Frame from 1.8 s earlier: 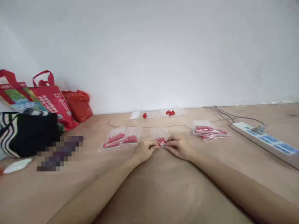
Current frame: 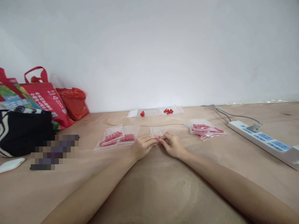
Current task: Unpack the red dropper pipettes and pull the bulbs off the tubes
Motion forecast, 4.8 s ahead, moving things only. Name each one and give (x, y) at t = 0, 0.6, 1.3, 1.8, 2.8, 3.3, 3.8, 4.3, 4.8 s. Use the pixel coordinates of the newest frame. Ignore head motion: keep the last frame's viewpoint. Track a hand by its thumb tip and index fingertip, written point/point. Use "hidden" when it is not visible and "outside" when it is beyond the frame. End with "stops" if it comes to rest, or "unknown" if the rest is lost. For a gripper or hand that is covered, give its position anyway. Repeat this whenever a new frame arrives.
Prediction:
clear zip bag: (157, 134) (157, 134) (159, 137) (159, 144) (157, 140) (156, 139) (156, 139) (156, 139) (154, 135)
bunch of red-bulb dropper pipettes: hidden hidden (161, 141) (161, 147) (161, 142) (162, 140) (163, 139) (169, 135) (183, 124)
left hand: (156, 144)/(159, 143) (156, 143)/(158, 144) (161, 148)/(163, 150) (158, 152)/(160, 139) (157, 146)/(159, 138) (156, 144)/(158, 140) (155, 143)/(157, 139) (154, 142)/(156, 138) (153, 141)/(153, 136)
right hand: (160, 140)/(160, 143) (159, 142)/(157, 144) (164, 135)/(163, 139) (164, 142)/(163, 143) (165, 145)/(159, 136) (161, 145)/(163, 141) (163, 142)/(165, 141) (167, 139)/(168, 137) (180, 125)/(182, 124)

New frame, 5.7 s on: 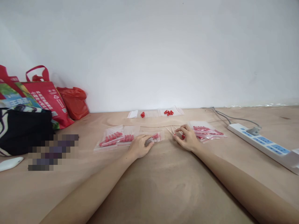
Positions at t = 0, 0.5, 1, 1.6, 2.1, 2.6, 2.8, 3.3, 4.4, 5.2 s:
clear zip bag: (154, 136) (157, 141) (158, 142) (156, 142) (154, 137) (154, 137) (154, 137) (154, 137) (154, 139) (132, 124)
bunch of red-bulb dropper pipettes: (179, 135) hidden hidden hidden (168, 140) (168, 140) (168, 140) (168, 140) hidden hidden
bunch of red-bulb dropper pipettes: (155, 136) (161, 141) (163, 142) (166, 143) (187, 119) (175, 135) (176, 138) stops
left hand: (153, 142)/(153, 137) (156, 144)/(159, 140) (157, 146)/(158, 140) (159, 152)/(161, 138) (159, 155)/(161, 143) unknown
right hand: (175, 137)/(175, 132) (164, 143)/(163, 139) (164, 147)/(165, 143) (166, 147)/(171, 144) (184, 120)/(189, 119) (180, 138)/(174, 139) (183, 138)/(178, 135) (187, 131)/(189, 129) (169, 139)/(166, 140) (168, 140)/(164, 136)

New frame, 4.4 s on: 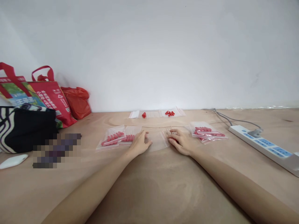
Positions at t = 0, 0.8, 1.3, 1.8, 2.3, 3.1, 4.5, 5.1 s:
clear zip bag: (156, 139) (134, 124) (102, 139) (95, 142) stops
clear zip bag: (129, 135) (129, 135) (129, 135) (133, 134) (148, 145) (146, 146) (146, 145) (152, 146)
bunch of red-bulb dropper pipettes: (129, 138) (129, 138) (129, 138) (132, 137) (150, 150) hidden hidden (153, 148)
left hand: (151, 142)/(149, 135) (134, 124)/(131, 126) (103, 134)/(95, 133) (129, 144)/(133, 146) (157, 143)/(153, 149) (159, 144)/(161, 148) (160, 148)/(162, 152) (149, 148)/(152, 141)
right hand: (170, 140)/(168, 140) (169, 141)/(166, 137) (171, 138)/(169, 142) (171, 138)/(168, 141) (169, 142)/(166, 138) (162, 149)/(161, 151) (163, 148)/(163, 152) (162, 151)/(162, 151)

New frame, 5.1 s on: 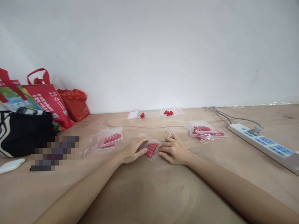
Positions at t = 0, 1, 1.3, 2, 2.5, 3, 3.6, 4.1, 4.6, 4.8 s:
bunch of red-bulb dropper pipettes: (151, 149) (152, 148) (153, 149) (163, 142) (187, 128) (184, 135) (183, 136) hidden hidden hidden
left hand: (147, 149)/(150, 142) (147, 153)/(149, 144) (147, 153)/(149, 145) (146, 151)/(147, 147) (145, 148)/(146, 144) (165, 137)/(165, 133) (161, 136)/(163, 137) (152, 141)/(154, 140) (143, 151)/(147, 145) (142, 151)/(146, 144)
right hand: (160, 152)/(160, 152) (153, 156)/(157, 149) (154, 154)/(156, 151) (164, 145)/(164, 142) (187, 131)/(185, 128) (185, 137)/(182, 134) (183, 138)/(180, 135) (180, 140)/(179, 139) (155, 148)/(156, 145) (150, 150)/(155, 147)

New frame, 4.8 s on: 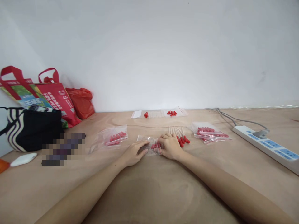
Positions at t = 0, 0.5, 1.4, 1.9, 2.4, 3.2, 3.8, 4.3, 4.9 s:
clear zip bag: (149, 146) (152, 145) (151, 147) (109, 122) (98, 139) stops
clear zip bag: (116, 135) (116, 135) (116, 135) (116, 135) (116, 135) (137, 133) (155, 136) stops
bunch of red-bulb dropper pipettes: (156, 146) (168, 140) (173, 140) (172, 139) (172, 139) (172, 139) hidden hidden hidden
bunch of red-bulb dropper pipettes: (118, 136) (118, 136) (118, 136) (118, 136) (118, 136) (140, 135) (159, 139) stops
left hand: (147, 150)/(151, 143) (147, 151)/(151, 141) (152, 141)/(152, 135) (111, 126)/(109, 128) (114, 140)/(113, 136) (136, 140)/(138, 140) (157, 145)/(159, 146) stops
right hand: (155, 149)/(159, 146) (168, 141)/(167, 140) (180, 144)/(175, 139) (181, 144)/(177, 140) (182, 144)/(177, 139) (176, 146)/(172, 143) (164, 143)/(164, 145) (163, 145)/(161, 145) (164, 145)/(161, 148)

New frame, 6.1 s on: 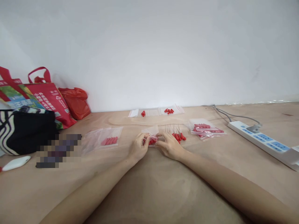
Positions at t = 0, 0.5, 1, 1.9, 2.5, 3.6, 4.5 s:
clear zip bag: (150, 137) (143, 141) (147, 147) (146, 146) (147, 147) (150, 147) (145, 149)
bunch of red-bulb dropper pipettes: (152, 141) (151, 145) (149, 149) (150, 148) (151, 149) (158, 147) (175, 140)
left hand: (149, 138)/(150, 142) (152, 143)/(152, 148) (148, 156)/(150, 140) (148, 152)/(149, 144) (149, 153)/(149, 145) (148, 152)/(149, 148) (137, 150)/(141, 149)
right hand: (158, 146)/(155, 147) (159, 146)/(153, 142) (156, 152)/(152, 144) (151, 154)/(152, 151) (152, 155)/(155, 151) (156, 151)/(157, 150) (176, 143)/(174, 142)

